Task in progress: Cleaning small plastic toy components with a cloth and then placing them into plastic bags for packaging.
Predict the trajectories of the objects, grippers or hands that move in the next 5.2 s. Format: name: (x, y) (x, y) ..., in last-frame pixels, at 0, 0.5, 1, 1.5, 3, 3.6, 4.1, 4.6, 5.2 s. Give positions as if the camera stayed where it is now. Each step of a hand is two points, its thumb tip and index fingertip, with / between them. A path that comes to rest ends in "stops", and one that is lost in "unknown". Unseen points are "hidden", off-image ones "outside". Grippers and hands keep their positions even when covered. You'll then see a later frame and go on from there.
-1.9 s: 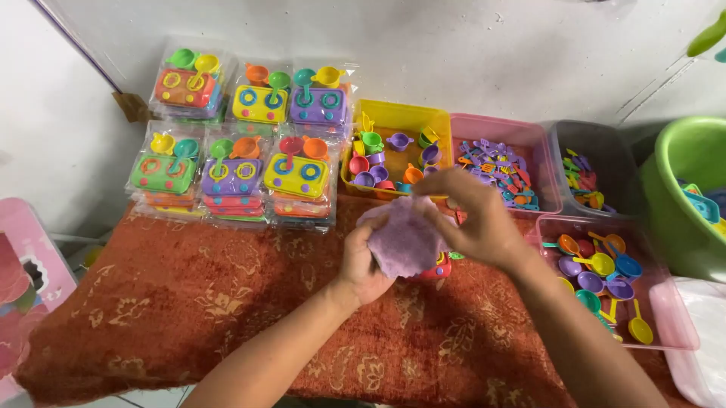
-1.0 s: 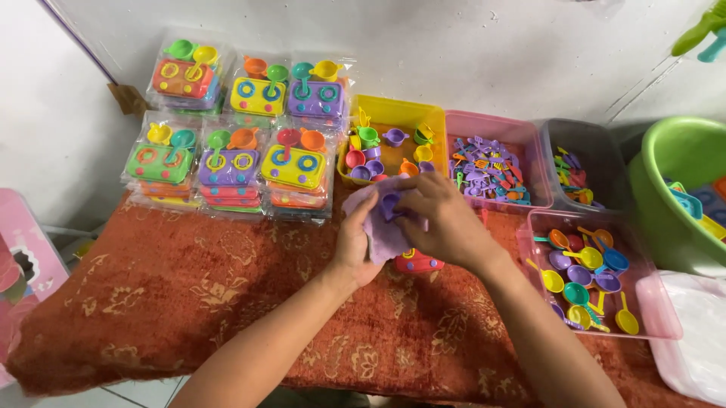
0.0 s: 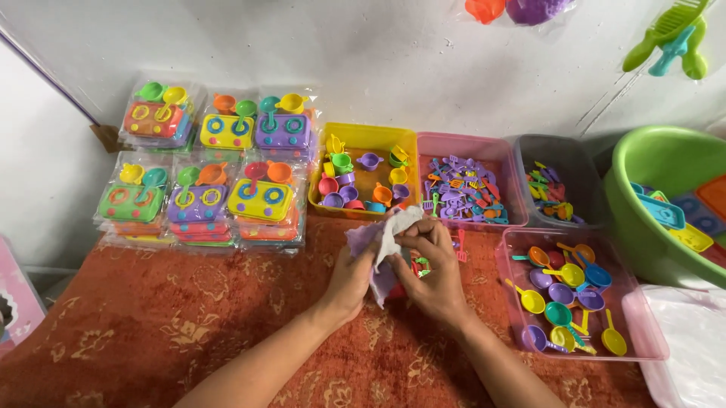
purple and grey cloth: (383, 247) (398, 248) (391, 264) (388, 265) (401, 265) (405, 266) (404, 262) (402, 257) (398, 256)
left hand: (391, 230)/(403, 229) (394, 250)/(394, 219) (385, 239)/(387, 240) (389, 237)/(388, 238) (403, 244)/(397, 246) (410, 252)/(403, 245) (409, 253)/(403, 247) (405, 246)/(393, 227) (397, 245)/(394, 237)
right hand: (390, 256)/(393, 240) (404, 248)/(402, 245) (404, 249)/(394, 246) (401, 248)/(392, 244) (399, 259)/(396, 245) (406, 246)/(399, 245) (423, 240)/(413, 248) (397, 257)/(394, 238) (403, 261)/(393, 234)

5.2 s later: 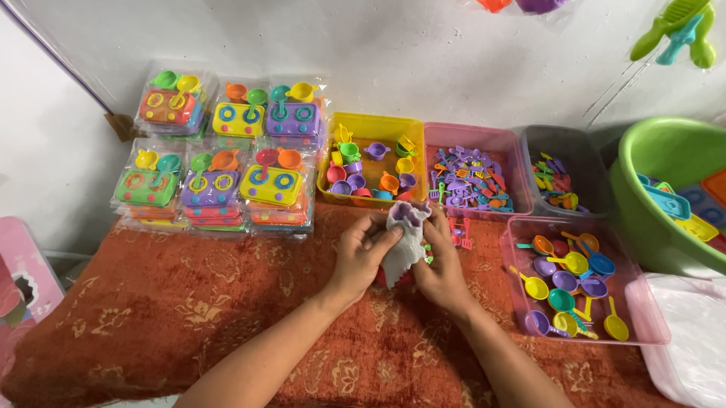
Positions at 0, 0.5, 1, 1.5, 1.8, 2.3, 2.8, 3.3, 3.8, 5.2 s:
purple and grey cloth: (404, 240) (403, 248) (402, 249) (397, 242) (397, 245) (400, 249) (396, 251) (387, 241) (401, 245) (397, 250)
left hand: (403, 229)/(400, 222) (397, 228)/(401, 229) (400, 228)/(408, 224) (404, 223)/(407, 220) (407, 227)/(403, 225) (406, 230)/(402, 228) (409, 223)/(405, 232) (379, 210)/(382, 225) (398, 216)/(408, 237) (404, 225)/(405, 230)
right hand: (409, 246)/(400, 219) (412, 231)/(399, 235) (408, 236)/(402, 237) (399, 242)/(393, 232) (404, 240)/(399, 237) (403, 247)/(404, 238) (414, 238)/(404, 242) (395, 247)/(389, 243) (398, 244)/(399, 225) (411, 232)/(399, 236)

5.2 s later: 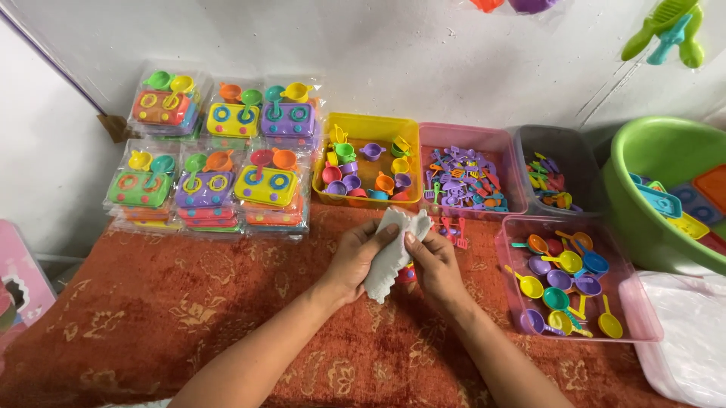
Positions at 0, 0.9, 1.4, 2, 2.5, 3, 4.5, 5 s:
purple and grey cloth: (392, 249) (406, 238) (395, 234) (392, 238) (387, 235) (394, 240) (407, 241) (402, 239)
left hand: (400, 225)/(401, 229) (415, 246)/(404, 212) (390, 224)/(389, 212) (397, 223)/(392, 217) (381, 222)/(381, 225) (391, 219)/(396, 221) (401, 223)/(402, 228) (403, 225)/(396, 214)
right hand: (406, 231)/(395, 235) (417, 224)/(408, 223) (403, 236)/(393, 221) (391, 245)/(388, 226) (385, 247)/(388, 253) (398, 239)/(398, 248) (407, 231)/(405, 245) (401, 236)/(402, 240)

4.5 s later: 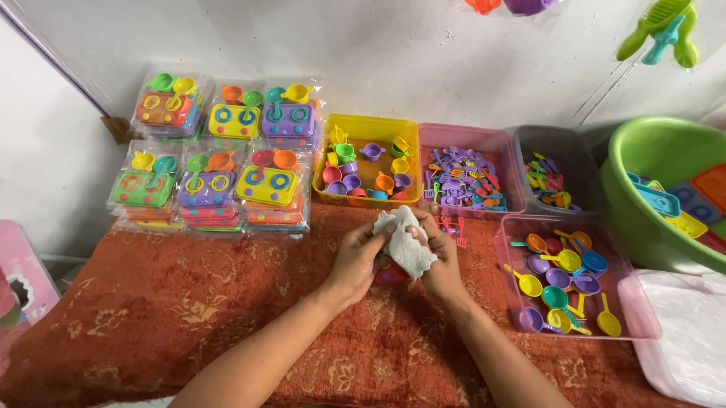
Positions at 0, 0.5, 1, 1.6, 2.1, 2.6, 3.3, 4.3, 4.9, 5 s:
purple and grey cloth: (406, 240) (401, 238) (389, 238) (391, 235) (392, 244) (393, 241) (389, 239) (392, 246) (403, 244) (409, 247)
left hand: (400, 222)/(402, 227) (402, 224)/(396, 214) (389, 219)/(391, 218) (389, 213)/(387, 214) (395, 221)/(395, 227) (401, 220)/(401, 228) (388, 213)/(389, 234) (397, 217)/(396, 242) (405, 231)/(405, 230) (414, 240)/(408, 230)
right hand: (406, 230)/(404, 244) (400, 236)/(401, 240) (394, 244)/(397, 243) (395, 240)/(392, 235) (393, 247)/(387, 225) (396, 246)/(390, 222) (387, 242)/(386, 231) (400, 245)/(394, 234) (414, 228)/(404, 225) (421, 226)/(412, 231)

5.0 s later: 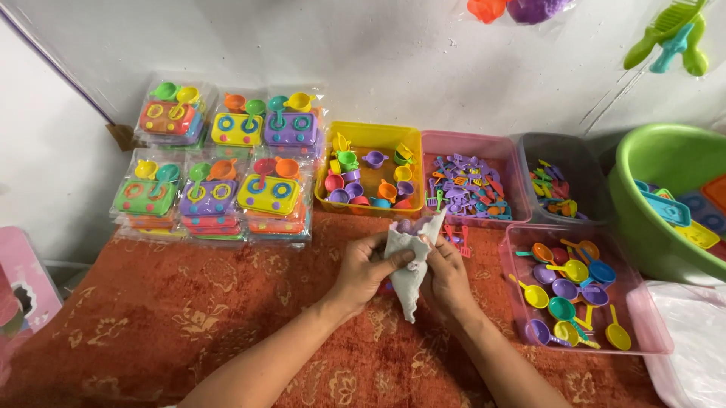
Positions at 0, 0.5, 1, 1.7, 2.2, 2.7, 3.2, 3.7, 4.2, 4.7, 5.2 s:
purple and grey cloth: (411, 258) (409, 233) (419, 231) (418, 227) (419, 227) (412, 243) (414, 249) (417, 245) (410, 258) (428, 254) (428, 262)
small purple toy pot: hidden (406, 233) (399, 232) (387, 223) (381, 226) (395, 233) (383, 225) (387, 227) (393, 234) (382, 232) (387, 229)
left hand: (416, 251)/(410, 241) (380, 247)/(378, 209) (398, 243)/(395, 219) (383, 229)/(383, 214) (386, 241)/(378, 214) (396, 246)/(398, 217) (377, 226)/(381, 215) (390, 239)/(389, 213) (393, 240)/(399, 220) (371, 221)/(383, 225) (383, 230)/(383, 213)
right hand: (423, 237)/(414, 243) (410, 245)/(412, 236) (406, 248)/(403, 246) (428, 237)/(420, 230) (423, 229)/(428, 218) (409, 254)/(402, 260) (431, 238)/(421, 224) (414, 248)/(412, 236) (410, 245)/(406, 234) (440, 245)/(433, 243) (425, 250)/(431, 244)

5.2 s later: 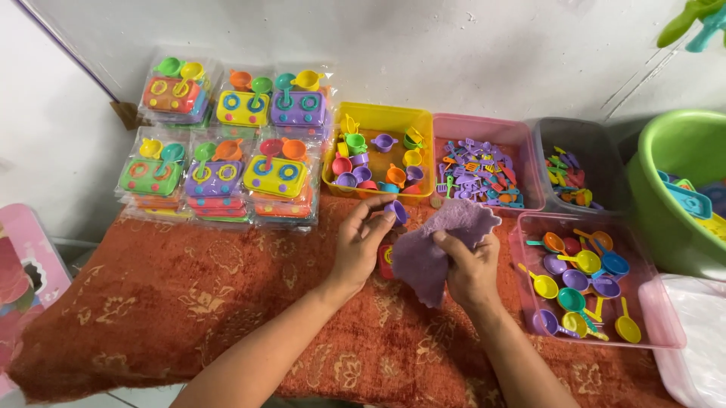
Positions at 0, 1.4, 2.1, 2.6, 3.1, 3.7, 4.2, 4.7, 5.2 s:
purple and grey cloth: (438, 247) (407, 253) (466, 235) (431, 252) (417, 253) (412, 241) stops
small purple toy pot: (397, 212) (390, 239) (412, 229) hidden hidden hidden hidden hidden hidden
left hand: (392, 214)/(393, 195) (399, 213)/(379, 250) (415, 234)/(410, 219) (379, 208)/(434, 209) (423, 243)/(425, 245) (410, 241)/(407, 254) (401, 215)/(404, 224) (403, 220)/(372, 247) (403, 224)/(413, 229)
right hand: (435, 235)/(441, 228) (411, 268)/(397, 240) (472, 216)/(467, 227) (443, 222)/(465, 159) (568, 230)/(568, 223) (557, 266)/(554, 258) (549, 268)/(562, 256) (539, 256)/(531, 239) (560, 248)/(560, 248)

